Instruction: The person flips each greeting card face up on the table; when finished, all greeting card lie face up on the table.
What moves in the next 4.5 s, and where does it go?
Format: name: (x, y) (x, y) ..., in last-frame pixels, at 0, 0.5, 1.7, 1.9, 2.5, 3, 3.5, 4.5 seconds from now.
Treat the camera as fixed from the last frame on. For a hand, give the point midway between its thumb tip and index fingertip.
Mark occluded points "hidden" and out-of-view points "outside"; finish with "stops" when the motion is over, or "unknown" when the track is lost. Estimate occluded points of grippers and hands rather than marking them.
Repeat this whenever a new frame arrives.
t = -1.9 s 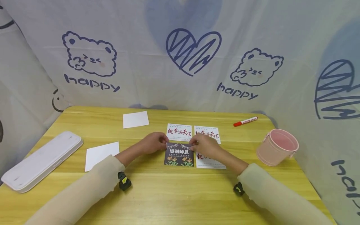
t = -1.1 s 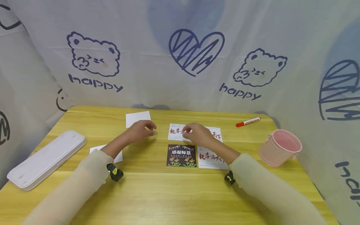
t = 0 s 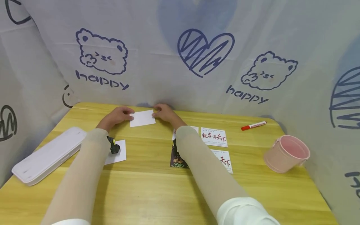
white birthday card with red lettering: (142, 118) (143, 120) (143, 117) (146, 116) (176, 139) (186, 151) (186, 155) (188, 163)
left hand: (135, 115) (137, 116) (135, 110) (137, 109) (164, 126) (174, 135) (176, 133) (185, 148)
right hand: (153, 111) (153, 114) (154, 111) (157, 109) (189, 130) (198, 143) (199, 151) (196, 148)

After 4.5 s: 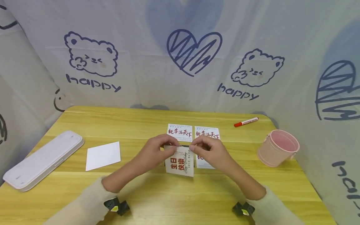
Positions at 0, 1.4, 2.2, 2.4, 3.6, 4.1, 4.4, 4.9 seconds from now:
white birthday card with red lettering: (179, 161) (184, 145) (166, 136) (160, 132) (151, 129) stops
left hand: (177, 146) (167, 133) (153, 123) (148, 120) (142, 120) (142, 122) (142, 122) (125, 124)
right hand: (189, 146) (197, 131) (179, 127) (173, 123) (162, 122) (161, 123) (161, 124) (153, 123)

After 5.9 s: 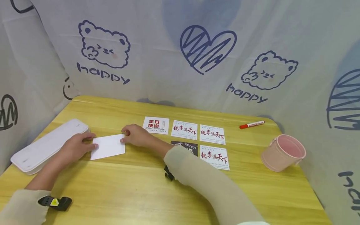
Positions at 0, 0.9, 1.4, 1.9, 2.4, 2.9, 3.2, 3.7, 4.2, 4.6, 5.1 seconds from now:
white teacher's day card with red calligraphy: (108, 146) (109, 148) (113, 149) (129, 142) (172, 142) (195, 144) (195, 147) (199, 140) (203, 148) (203, 134) (198, 141)
left hand: (101, 139) (101, 139) (103, 141) (116, 131) (152, 130) (172, 130) (173, 131) (180, 131) (185, 139) (176, 129) (175, 128)
right hand: (123, 135) (124, 139) (124, 136) (137, 131) (173, 131) (196, 133) (196, 137) (196, 135) (194, 132) (203, 127) (196, 132)

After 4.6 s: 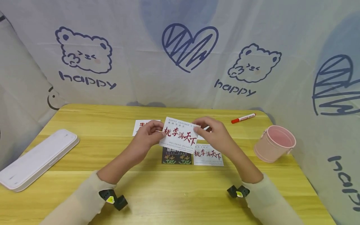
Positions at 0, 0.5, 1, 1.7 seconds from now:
white teacher's day card with red calligraphy: (179, 135) (174, 143) (152, 149) (143, 150)
left hand: (165, 130) (164, 129) (143, 136) (135, 139)
right hand: (191, 126) (186, 132) (167, 137) (156, 139)

